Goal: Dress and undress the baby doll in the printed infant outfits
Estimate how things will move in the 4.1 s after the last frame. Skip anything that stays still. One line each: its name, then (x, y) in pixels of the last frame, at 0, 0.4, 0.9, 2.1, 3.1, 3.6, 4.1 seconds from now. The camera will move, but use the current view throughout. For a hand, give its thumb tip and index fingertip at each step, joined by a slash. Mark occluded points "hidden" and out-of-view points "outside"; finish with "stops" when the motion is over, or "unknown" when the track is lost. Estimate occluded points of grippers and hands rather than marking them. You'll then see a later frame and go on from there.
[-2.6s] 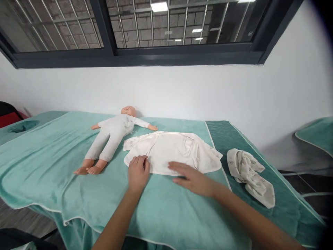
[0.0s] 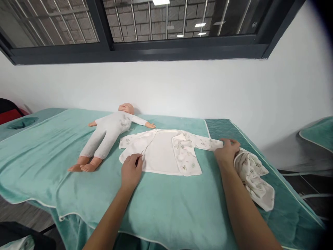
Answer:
baby doll with white cloth body: (112, 126) (112, 126) (112, 126) (112, 126) (108, 127) (115, 128) (164, 142)
left hand: (140, 158)/(142, 157) (144, 160)/(147, 158) (186, 166)/(185, 162) (210, 178)/(212, 178) (92, 136)/(95, 137) (103, 132)/(111, 134) (155, 151)/(160, 146)
right hand: (221, 147)/(221, 139) (191, 144)/(189, 147) (170, 144)/(178, 143) (180, 149)/(181, 138) (130, 119)/(136, 114) (124, 112)/(136, 109) (166, 118)/(177, 111)

